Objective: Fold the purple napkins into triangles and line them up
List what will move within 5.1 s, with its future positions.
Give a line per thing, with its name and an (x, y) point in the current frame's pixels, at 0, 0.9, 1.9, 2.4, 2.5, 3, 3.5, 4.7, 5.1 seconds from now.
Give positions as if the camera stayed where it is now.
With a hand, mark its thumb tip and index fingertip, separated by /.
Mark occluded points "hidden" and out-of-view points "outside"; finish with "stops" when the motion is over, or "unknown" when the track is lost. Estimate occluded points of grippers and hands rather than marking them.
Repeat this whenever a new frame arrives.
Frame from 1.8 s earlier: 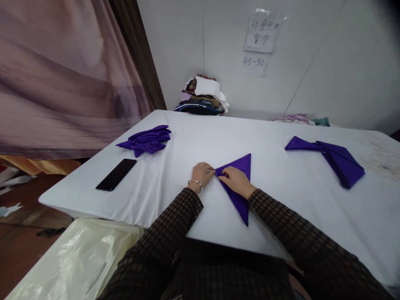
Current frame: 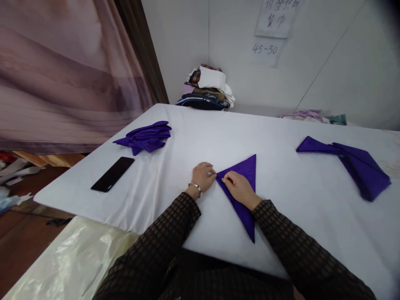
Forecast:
left hand: (215, 175)/(216, 175) (217, 174)/(215, 176) (223, 176)/(224, 182) (221, 175)/(221, 181) (220, 175)/(221, 181) (221, 176)/(222, 181) (223, 175)/(224, 180) (213, 169)/(212, 172) (217, 175)/(214, 177)

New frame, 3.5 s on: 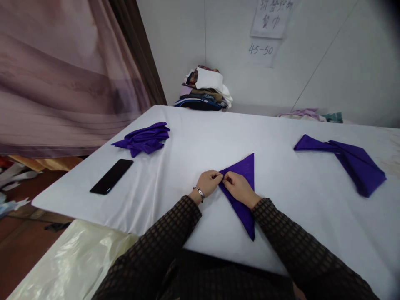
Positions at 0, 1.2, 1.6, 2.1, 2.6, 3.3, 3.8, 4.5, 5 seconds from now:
left hand: (221, 175)/(223, 180) (212, 169)/(210, 172) (216, 175)/(213, 177) (218, 172)/(216, 168) (219, 173)/(219, 168) (215, 174)/(217, 167) (215, 173)/(218, 167) (215, 174)/(220, 171) (214, 175)/(220, 172)
right hand: (224, 181)/(225, 184) (227, 178)/(226, 179) (227, 178)/(226, 179) (225, 178)/(222, 179) (223, 179)/(221, 180) (235, 175)/(233, 166) (241, 166)/(242, 159) (246, 152)/(252, 156) (248, 152)/(252, 153)

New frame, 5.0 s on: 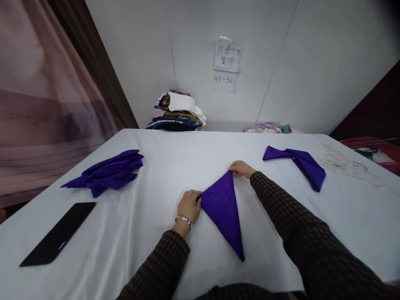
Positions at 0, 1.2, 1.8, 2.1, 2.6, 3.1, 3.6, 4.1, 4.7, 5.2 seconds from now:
purple napkin: (223, 205) (224, 204) (223, 203) (224, 203) (230, 210) (232, 204) (232, 202) stops
left hand: (199, 199)/(204, 195) (199, 199)/(203, 194) (200, 198)/(205, 199) (200, 198)/(205, 197) (199, 217)/(209, 208) (209, 211)/(209, 209) (209, 207)/(209, 209) (208, 206)/(210, 209) (210, 209)/(209, 210) (210, 208)/(207, 211)
right hand: (228, 169)/(231, 169) (234, 169)/(232, 170) (253, 240)/(238, 234) (245, 236)/(232, 230) (253, 241)/(240, 237) (245, 192)/(245, 195) (239, 188)/(242, 189) (237, 179)/(242, 184) stops

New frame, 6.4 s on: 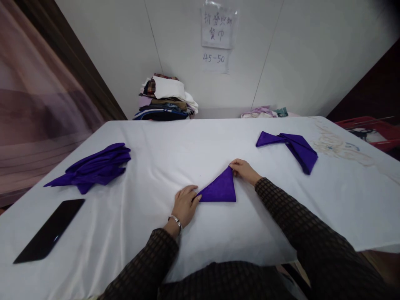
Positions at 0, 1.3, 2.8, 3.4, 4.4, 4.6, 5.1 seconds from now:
left hand: (200, 195)/(199, 200) (199, 195)/(199, 200) (198, 194)/(200, 198) (198, 194)/(200, 197) (212, 188)/(209, 182) (221, 179)/(217, 173) (220, 177)/(218, 176)
right hand: (230, 165)/(229, 167) (231, 169)/(230, 169) (226, 169)/(227, 171) (219, 177)/(226, 173) (222, 175)/(227, 174) stops

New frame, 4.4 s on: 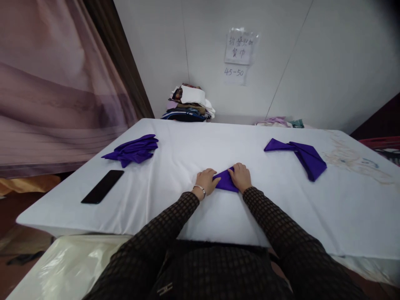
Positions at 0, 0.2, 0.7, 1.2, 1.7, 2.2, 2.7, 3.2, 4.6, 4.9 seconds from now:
left hand: (219, 177)/(217, 173) (228, 172)/(225, 168) (227, 171)/(225, 170) (220, 174)/(219, 175) (215, 176)/(215, 179) (198, 187)/(198, 186) (202, 186)/(203, 186) (201, 184)/(204, 184) (226, 194)/(224, 180) (226, 194)/(224, 180)

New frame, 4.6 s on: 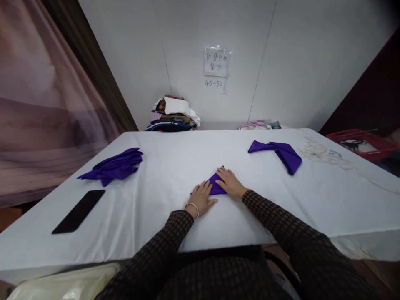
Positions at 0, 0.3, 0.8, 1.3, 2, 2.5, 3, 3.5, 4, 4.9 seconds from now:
left hand: (217, 199)/(214, 185) (216, 200)/(214, 186) (209, 189)/(213, 185) (201, 181)/(201, 184) (192, 198)/(194, 193) (192, 193)/(193, 194) (192, 198)/(193, 194) (190, 195)/(191, 195) (189, 196)/(193, 194) (194, 193)/(198, 192)
right hand: (217, 181)/(215, 173) (218, 176)/(216, 170) (230, 176)/(219, 169) (227, 185)/(230, 190) (229, 188)/(234, 192) stops

